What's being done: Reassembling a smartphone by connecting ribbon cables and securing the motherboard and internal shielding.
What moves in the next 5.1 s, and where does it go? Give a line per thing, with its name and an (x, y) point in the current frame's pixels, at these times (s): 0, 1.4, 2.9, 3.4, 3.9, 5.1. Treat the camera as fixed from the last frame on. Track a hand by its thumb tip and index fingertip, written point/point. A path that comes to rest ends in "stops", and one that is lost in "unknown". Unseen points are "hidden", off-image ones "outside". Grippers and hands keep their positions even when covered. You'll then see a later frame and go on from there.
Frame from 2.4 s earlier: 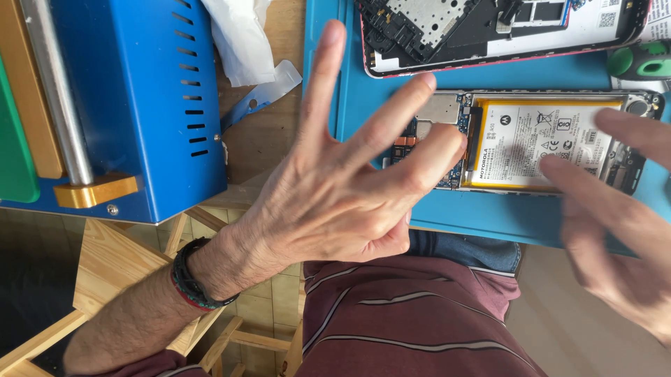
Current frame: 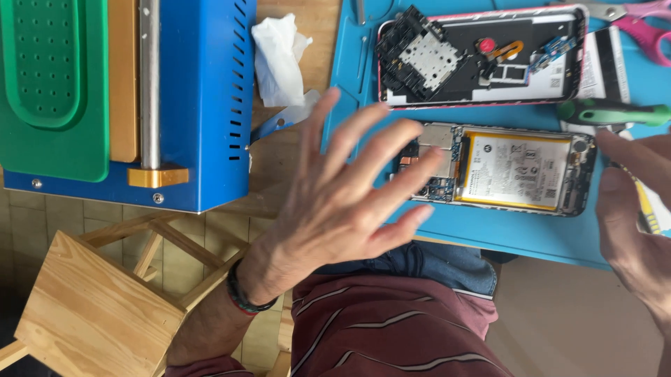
pink fingerprint sensor with orange ribbon cable: (499, 49) (499, 49) hidden hidden (492, 155) (422, 165)
left hand: (422, 197)/(428, 148) (379, 143)/(401, 126) (361, 136)/(372, 128) (366, 129)/(374, 121) (442, 154)/(455, 120) (344, 146)/(351, 144)

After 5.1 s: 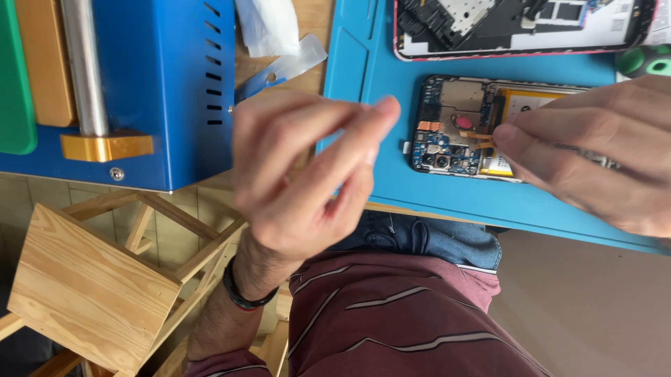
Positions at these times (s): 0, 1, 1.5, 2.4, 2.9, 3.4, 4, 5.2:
left hand: (362, 106)/(378, 102) (448, 161)/(444, 175) (463, 160)/(460, 162) (465, 167)/(462, 143) (445, 154)/(437, 161) (472, 145)/(460, 150) (435, 140)/(439, 143) (474, 155)/(470, 143)
right hand: (515, 151)/(502, 130) (528, 163)/(505, 145) (522, 169)/(504, 148) (540, 168)/(490, 150) (528, 167)/(495, 151) (526, 164)/(495, 147) (535, 174)/(497, 150) (534, 184)/(490, 156)

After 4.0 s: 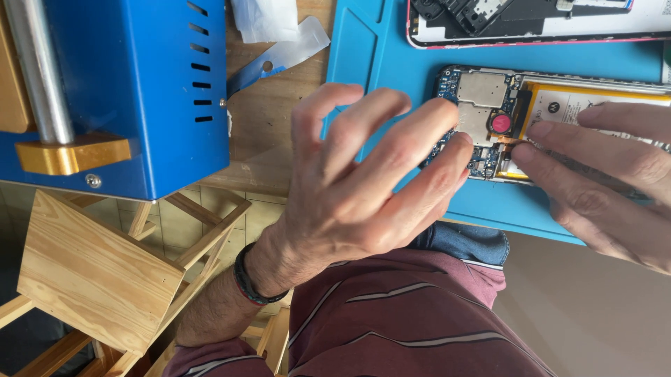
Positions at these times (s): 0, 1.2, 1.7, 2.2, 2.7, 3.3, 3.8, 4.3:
left hand: (454, 144)/(459, 147) (498, 159)/(494, 146) (490, 167)/(493, 149) (493, 161)/(493, 147) (479, 160)/(480, 157) (484, 161)/(479, 171) (496, 154)/(493, 147) (479, 154)/(480, 156)
right hand: (561, 176)/(520, 149) (560, 188)/(512, 155) (562, 183)/(513, 158) (561, 186)/(514, 156) (564, 187)/(517, 156) (565, 187)/(525, 155) (567, 187)/(526, 156) (575, 182)/(530, 155)

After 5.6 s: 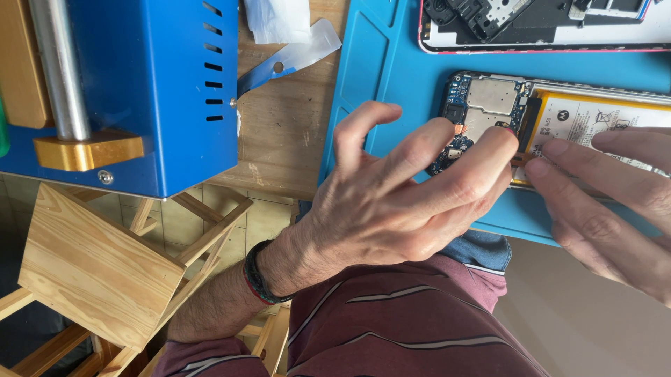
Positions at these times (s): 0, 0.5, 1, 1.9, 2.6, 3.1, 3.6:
pink fingerprint sensor with orange ribbon cable: (517, 154) (517, 155) (509, 137) (507, 148) stops
black motherboard cover with pink camera bezel: (480, 16) (480, 16) (480, 16) (480, 16) outside (526, 129) (508, 148)
left hand: (506, 158)/(504, 148) (501, 157)/(497, 147) (490, 168)/(505, 150) (431, 112)/(449, 100) (406, 103)/(449, 74) (476, 186)/(490, 37) (507, 195)/(554, 74)
right hand: (564, 197)/(535, 164) (562, 202)/(531, 164) (560, 206)/(528, 162) (480, 6)/outside outside (580, 179)/(561, 175) (551, 183)/(549, 186)

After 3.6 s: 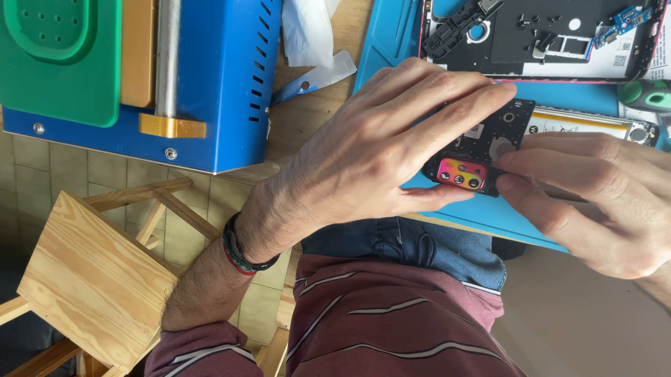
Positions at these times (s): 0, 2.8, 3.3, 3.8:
left hand: (484, 189)/(505, 88) (502, 198)/(471, 75) (470, 208)/(477, 76) (499, 204)/(469, 77)

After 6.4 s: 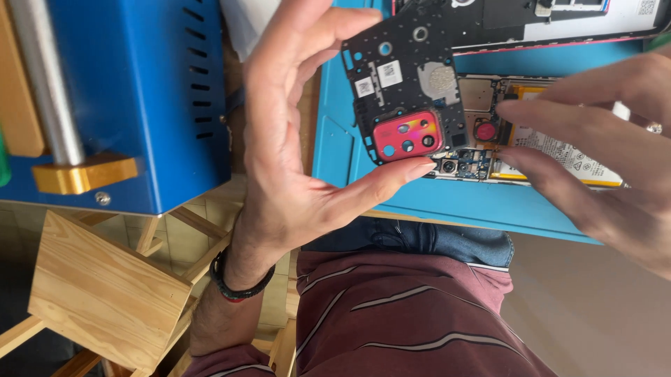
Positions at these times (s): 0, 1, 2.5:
pink fingerprint sensor with orange ribbon cable: (490, 140) (499, 151) hidden
black motherboard cover with pink camera bezel: (405, 89) (396, 111) (465, 133)
left hand: (433, 170)/(316, 3) (429, 180)/(317, 33) (466, 209)/(478, 44)

